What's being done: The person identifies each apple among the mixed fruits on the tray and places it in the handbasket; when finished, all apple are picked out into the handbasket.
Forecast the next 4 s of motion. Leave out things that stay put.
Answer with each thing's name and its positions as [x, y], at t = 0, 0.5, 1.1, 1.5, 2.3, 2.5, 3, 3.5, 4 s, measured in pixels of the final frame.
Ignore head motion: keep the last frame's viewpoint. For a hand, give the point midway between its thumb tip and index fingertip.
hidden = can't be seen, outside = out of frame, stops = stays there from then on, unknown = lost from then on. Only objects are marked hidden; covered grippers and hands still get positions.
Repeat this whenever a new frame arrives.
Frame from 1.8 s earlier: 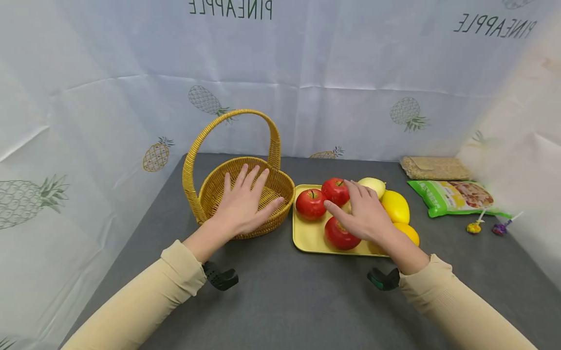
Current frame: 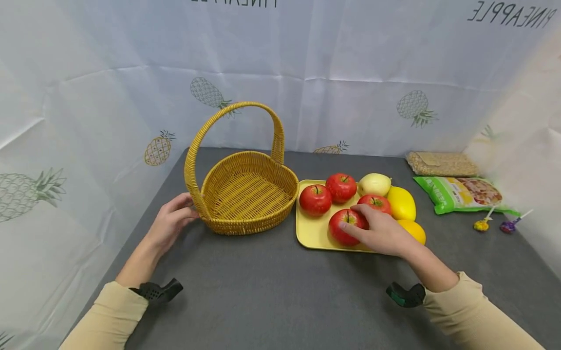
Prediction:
red apple: [347, 227] [343, 227] [340, 229] [338, 228] [337, 227] [336, 223] [339, 208] [337, 199] [331, 193]
left hand: [197, 205] [209, 211] [209, 218] [214, 216] stops
right hand: [347, 220] [344, 224] [339, 226] [337, 225] [336, 226] [336, 221] [339, 206] [337, 198] [334, 189]

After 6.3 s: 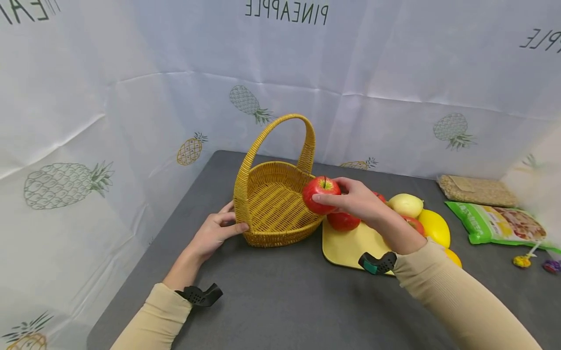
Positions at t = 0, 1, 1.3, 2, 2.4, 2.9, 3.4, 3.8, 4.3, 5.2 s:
red apple: [322, 195] [306, 188] [303, 185] [298, 181] [294, 178] [291, 181] [284, 183] [280, 184] stops
right hand: [321, 192] [305, 185] [302, 182] [297, 176] [294, 172] [290, 177] [283, 178] [279, 179] [275, 178] [294, 175]

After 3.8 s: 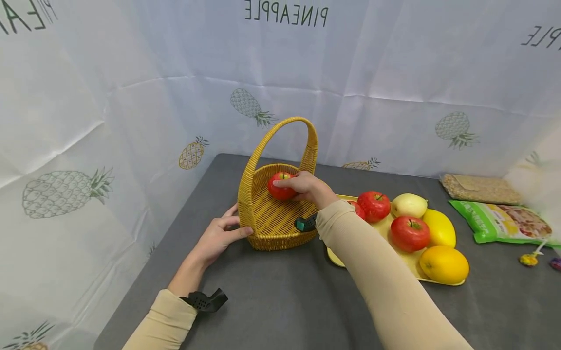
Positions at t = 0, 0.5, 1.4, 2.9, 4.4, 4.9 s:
red apple: [356, 211] [356, 211] [356, 211] [356, 211] [359, 222] [361, 227]
right hand: [281, 181] [277, 181] [297, 177] [353, 200] [348, 216] [353, 221]

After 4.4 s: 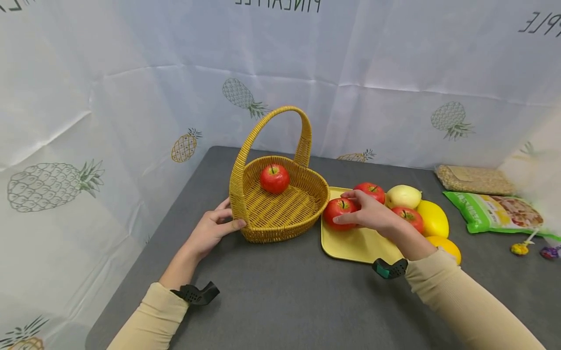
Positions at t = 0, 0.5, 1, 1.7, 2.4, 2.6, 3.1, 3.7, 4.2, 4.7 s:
red apple: [340, 214] [343, 218] [343, 217] [346, 209] [338, 195] [333, 193] [325, 192] [313, 192] [300, 187] [290, 190]
right hand: [340, 208] [345, 213] [346, 213] [350, 204] [341, 189] [337, 188] [329, 188] [316, 186] [303, 182] [291, 186]

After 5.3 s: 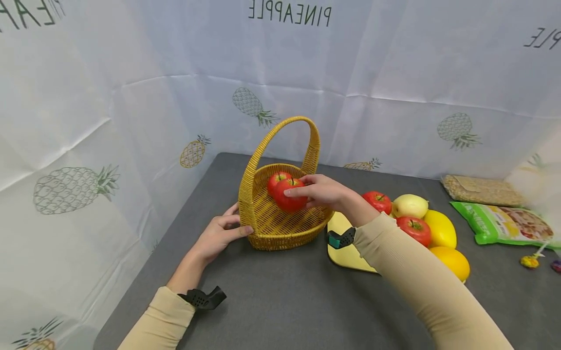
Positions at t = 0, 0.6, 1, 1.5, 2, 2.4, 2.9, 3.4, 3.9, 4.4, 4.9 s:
red apple: [291, 195] [275, 193] [269, 199] [266, 209] stops
right hand: [290, 190] [275, 186] [267, 193] [261, 203] [258, 204] [263, 203] [280, 198] [311, 194] [345, 200] [367, 213] [400, 205]

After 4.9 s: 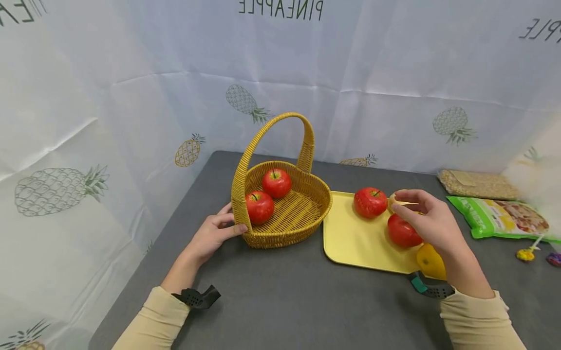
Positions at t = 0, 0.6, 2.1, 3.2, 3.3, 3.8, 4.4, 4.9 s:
red apple: [404, 230] [407, 229] [370, 233] [350, 222] [349, 219] [339, 207] [323, 201] [311, 202]
right hand: [396, 201] [412, 216] [371, 231] [354, 218] [353, 214] [341, 204] [323, 196] [310, 197]

